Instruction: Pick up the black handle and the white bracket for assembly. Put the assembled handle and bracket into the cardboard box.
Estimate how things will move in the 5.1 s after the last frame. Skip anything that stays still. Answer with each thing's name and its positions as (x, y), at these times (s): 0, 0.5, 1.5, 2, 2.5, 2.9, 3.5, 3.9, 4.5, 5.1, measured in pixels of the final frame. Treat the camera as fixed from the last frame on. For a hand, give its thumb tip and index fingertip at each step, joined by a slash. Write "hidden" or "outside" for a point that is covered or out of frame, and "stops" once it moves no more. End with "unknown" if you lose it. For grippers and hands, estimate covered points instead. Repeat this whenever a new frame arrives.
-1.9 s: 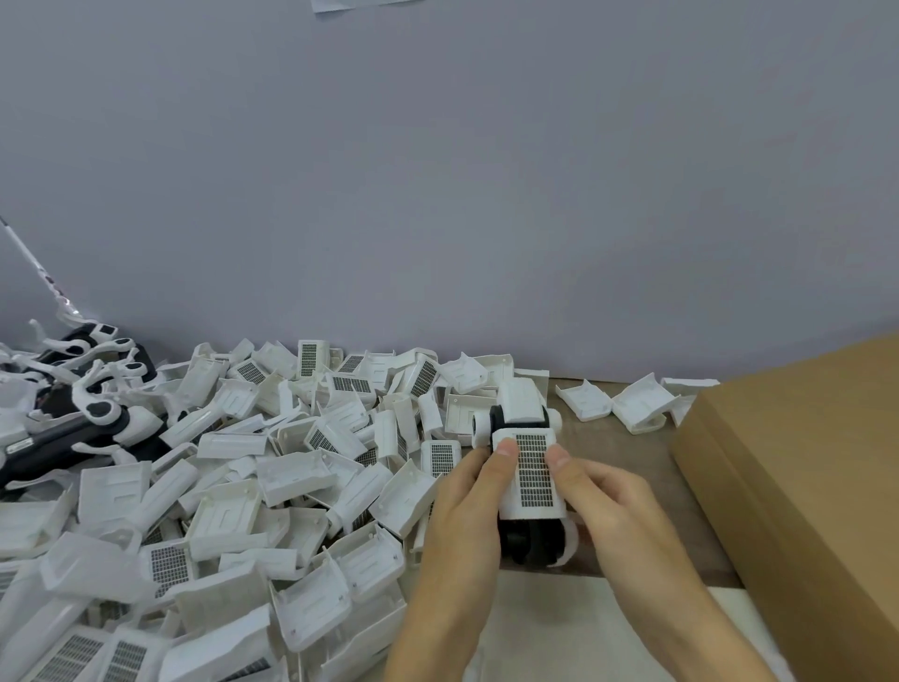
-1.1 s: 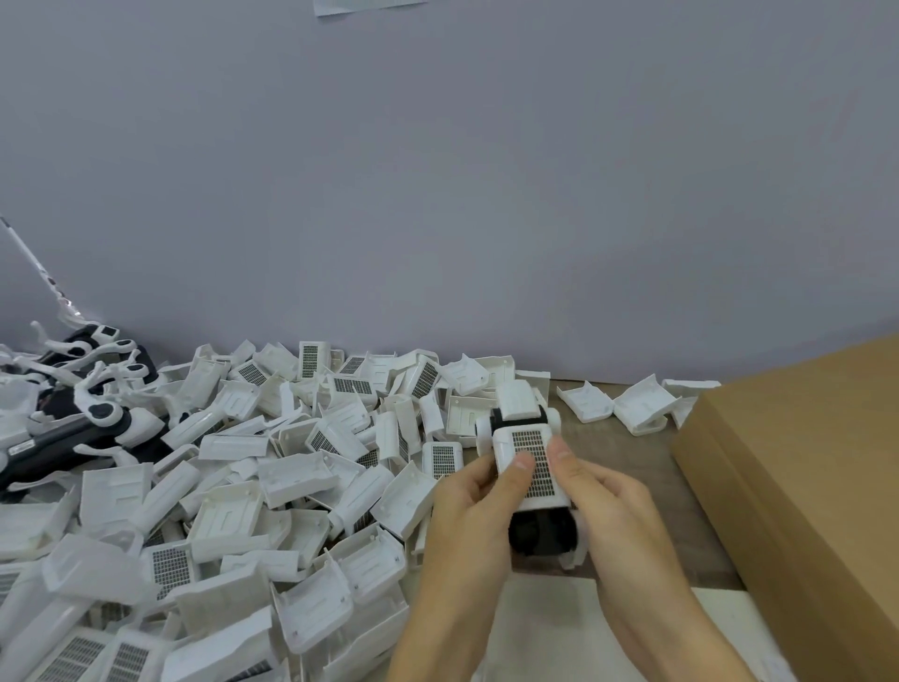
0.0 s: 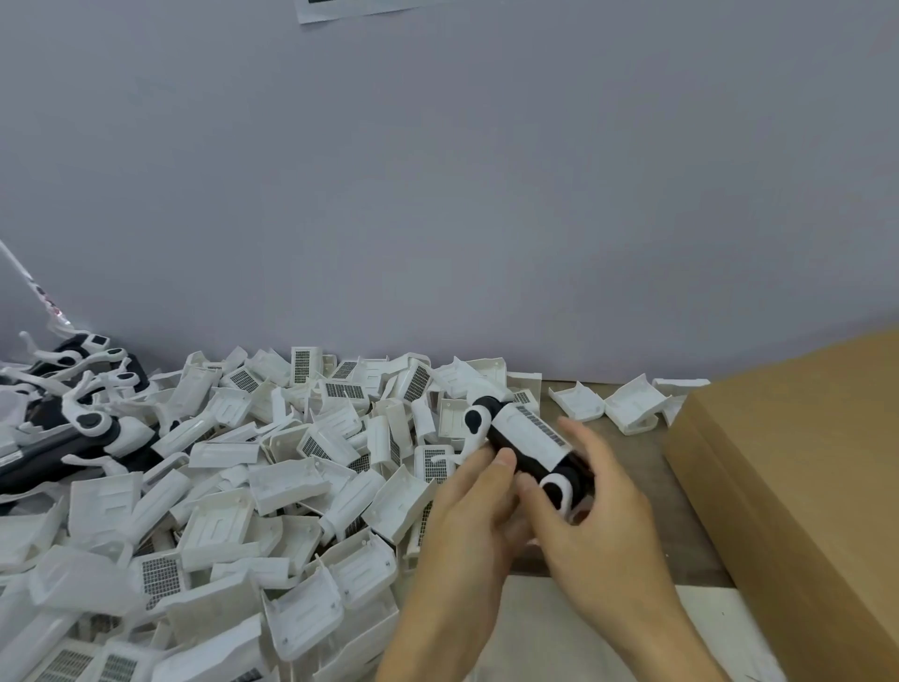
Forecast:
black and white toy robot dog: (528, 447) (553, 445) (546, 458) (570, 545) outside hidden hidden hidden hidden hidden
black and white toy robot dog: (59, 451) (59, 451) (59, 451) (59, 451) (59, 451) (59, 451) (59, 451) (19, 465) (219, 387) (598, 579)
left hand: (520, 457)/(544, 444) (446, 431)/(454, 406) (487, 429)/(495, 434) (535, 456)/(541, 489) (502, 496)/(534, 516) (446, 462)/(443, 434) (146, 401)/(136, 378) (121, 422)/(98, 423) (285, 296)/(274, 326) (528, 468)/(475, 442)
right hand: (519, 477)/(543, 423) (587, 437)/(581, 425) (585, 443)/(554, 436) (580, 596)/(592, 564) outside (649, 574)/(615, 542) (592, 621)/(550, 616) (593, 617)/(552, 619) (588, 597)/(557, 593) (546, 599)/(572, 543)

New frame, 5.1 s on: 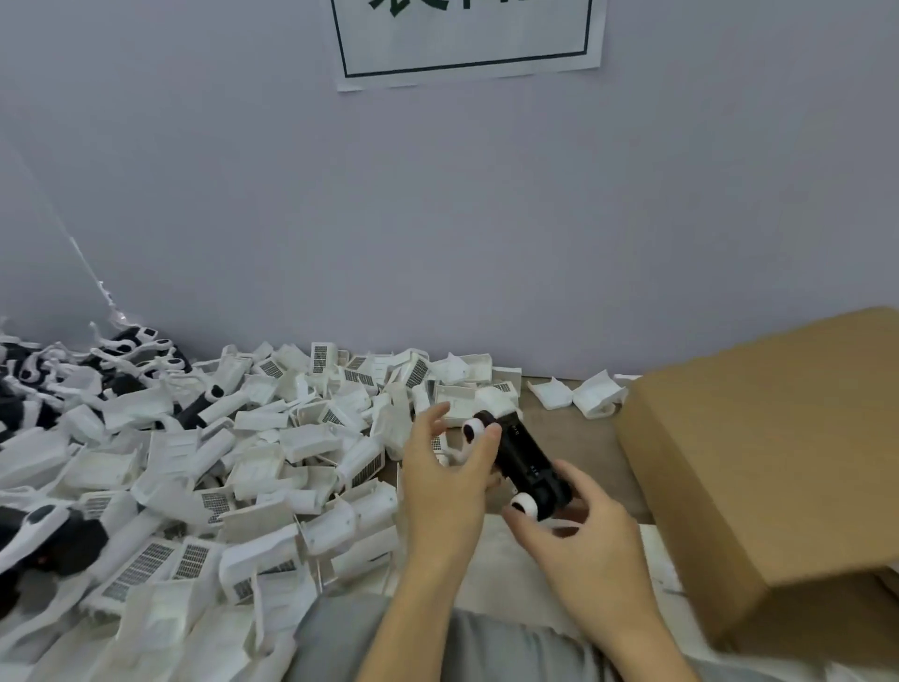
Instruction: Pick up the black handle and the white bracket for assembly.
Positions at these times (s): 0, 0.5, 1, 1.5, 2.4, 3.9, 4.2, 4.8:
black and white toy robot dog: (523, 461) (516, 462) (539, 485) (538, 516) (523, 529) (438, 518) (470, 523) (473, 530)
left hand: (494, 419)/(458, 402) (511, 438)/(530, 444) (536, 453)/(556, 452) (529, 466)/(551, 467) (506, 503)/(516, 494) (455, 467)/(474, 468) (461, 475)/(491, 467) (468, 478)/(494, 462)
right hand: (505, 512)/(524, 473) (495, 515)/(529, 472) (510, 529)/(531, 526) (508, 554)/(527, 536) (522, 546)/(531, 481) (521, 504)/(489, 491) (488, 533)/(477, 528) (497, 564)/(478, 533)

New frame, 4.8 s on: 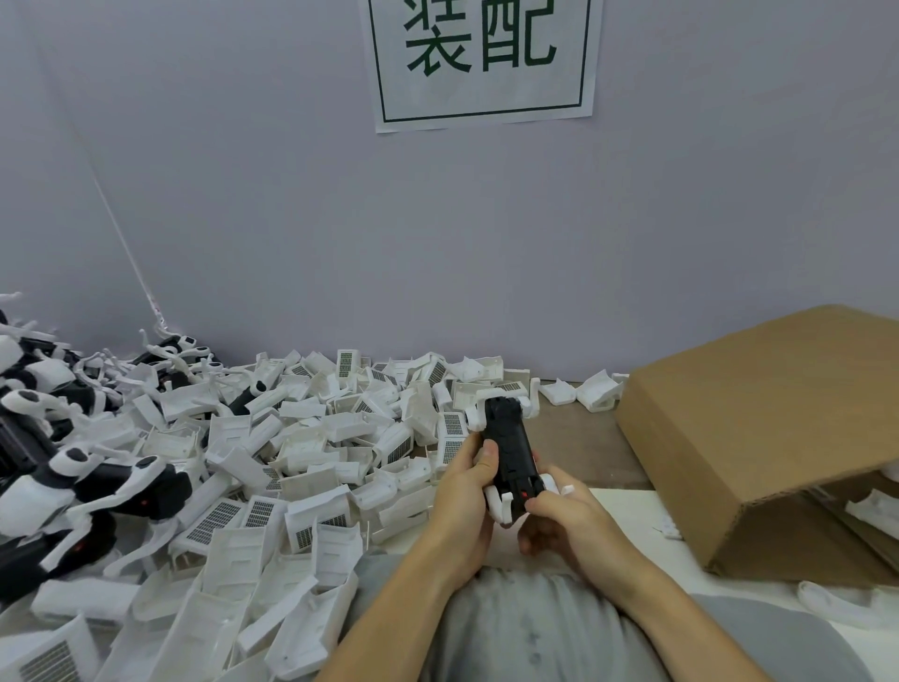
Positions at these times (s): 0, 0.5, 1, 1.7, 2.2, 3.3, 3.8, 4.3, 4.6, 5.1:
black and white toy robot dog: (511, 453) (513, 451) (510, 451) (494, 452) (496, 442) (432, 437) (461, 431) (513, 458) (498, 458) (500, 447)
white cover with grid panel: hidden hidden hidden hidden hidden (472, 522) (547, 465) (536, 434) (515, 442) (525, 452)
left hand: (494, 441)/(516, 430) (498, 437)/(516, 429) (495, 440)/(510, 431) (503, 437)/(500, 434) (492, 436)/(507, 441) (413, 426)/(440, 419) (448, 430)/(466, 424) (508, 432)/(515, 435) (504, 442)/(503, 458) (516, 446)/(505, 441)
right hand: (524, 505)/(504, 487) (514, 481)/(500, 481) (520, 500)/(498, 485) (520, 469)/(521, 446) (504, 479)/(516, 456) (481, 546)/(469, 544) (574, 469)/(579, 436) (539, 465)/(537, 411) (519, 482)/(511, 420) (556, 443)/(554, 421)

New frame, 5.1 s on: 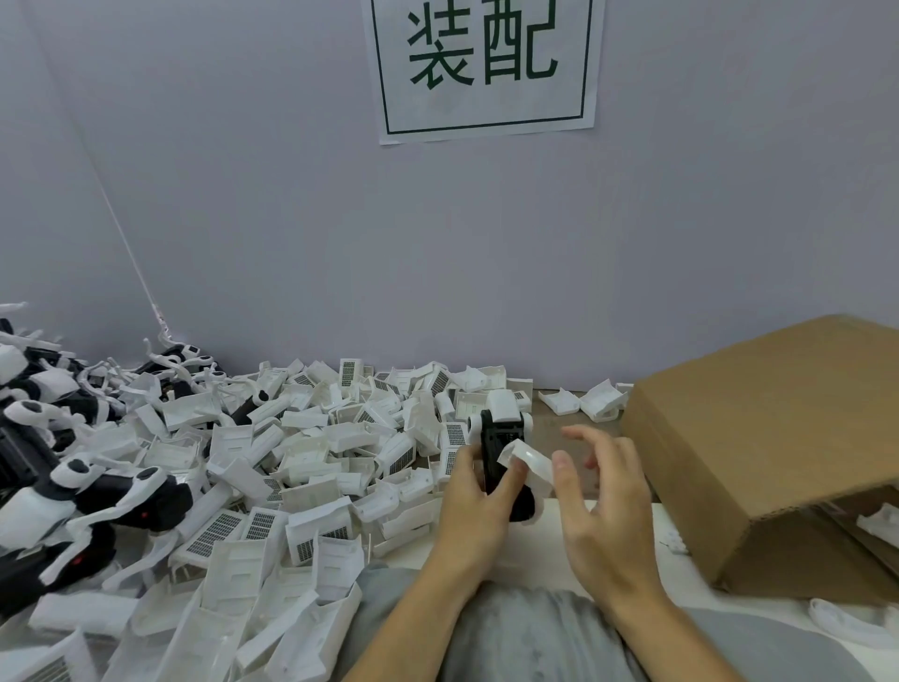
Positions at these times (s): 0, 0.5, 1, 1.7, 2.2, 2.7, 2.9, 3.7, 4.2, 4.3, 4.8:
black and white toy robot dog: (503, 458) (494, 457) (504, 464) (519, 461) (531, 465) (536, 474) (539, 482) (526, 473) (527, 461) stops
white cover with grid panel: (528, 464) (560, 468) (531, 455) (563, 457) (538, 467) (536, 478) (539, 490) (526, 475) (527, 458) (526, 456) (527, 442)
left hand: (520, 458)/(508, 453) (502, 460)/(487, 445) (513, 443)/(512, 451) (522, 467)/(520, 430) (526, 459)/(530, 432) (534, 458)/(536, 445) (545, 457)/(548, 456) (521, 466)/(536, 459) (539, 478)/(540, 454) (537, 477)/(536, 453) (508, 439)/(536, 466)
right hand: (559, 456)/(557, 433) (531, 474)/(539, 432) (557, 483)/(525, 421) (552, 457)/(574, 428) (523, 467)/(548, 425) (547, 459)/(530, 453) (544, 459)/(520, 460) (535, 463)/(515, 469) (544, 464)/(527, 459) (540, 468)/(530, 459) (505, 490)/(537, 431)

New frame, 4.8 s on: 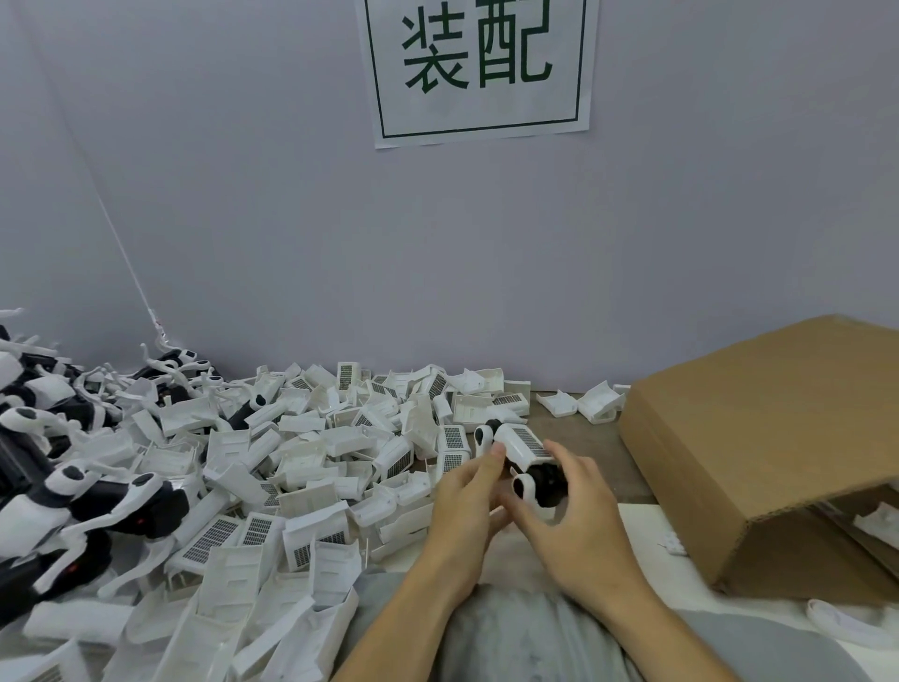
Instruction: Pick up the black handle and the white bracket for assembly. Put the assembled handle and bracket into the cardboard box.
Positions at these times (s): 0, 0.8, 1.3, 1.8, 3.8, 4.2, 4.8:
black and white toy robot dog: (524, 458) (540, 471) (550, 469) (534, 473) hidden hidden hidden
black and white toy robot dog: (131, 503) (131, 503) (131, 503) (131, 503) (131, 503) (154, 467) (188, 413)
left hand: (505, 442)/(533, 469) (497, 448)/(490, 416) (503, 453)/(497, 425) (485, 428)/(484, 416) (225, 424)/(200, 423) unknown
right hand: (502, 493)/(534, 434) (582, 456)/(557, 468) (589, 455)/(570, 467) (570, 459)/(544, 482) (533, 491)/(511, 484) (529, 519)/(505, 515) (532, 522)/(506, 517)

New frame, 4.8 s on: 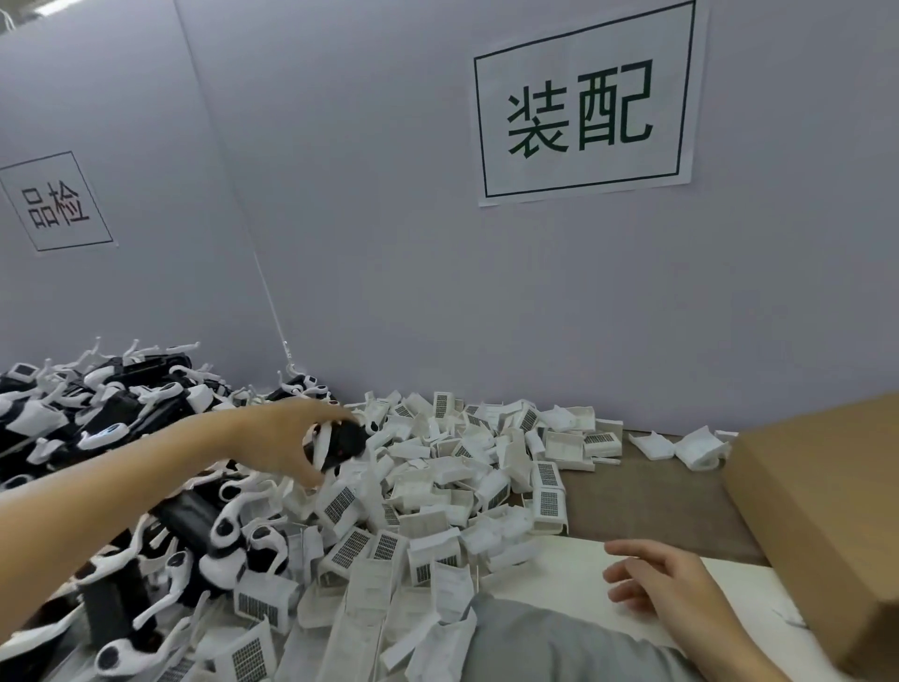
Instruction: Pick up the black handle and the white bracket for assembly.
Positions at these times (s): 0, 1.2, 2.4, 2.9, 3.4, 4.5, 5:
black and white toy robot dog: (334, 443) (612, 503) (609, 512) (617, 533) (621, 533) (552, 513) (565, 499)
left hand: (324, 480)/(362, 423) (586, 501)/(586, 494) (591, 523)/(615, 508) (608, 507)/(625, 523) (617, 531)/(626, 512) (548, 495)/(576, 497) (554, 489)/(573, 496)
right hand: (633, 570)/(606, 562) (631, 522)/(612, 516) (585, 549)/(588, 533) (622, 509)/(597, 518) (628, 506)/(602, 515) (661, 505)/(643, 488) (650, 518)/(648, 516)

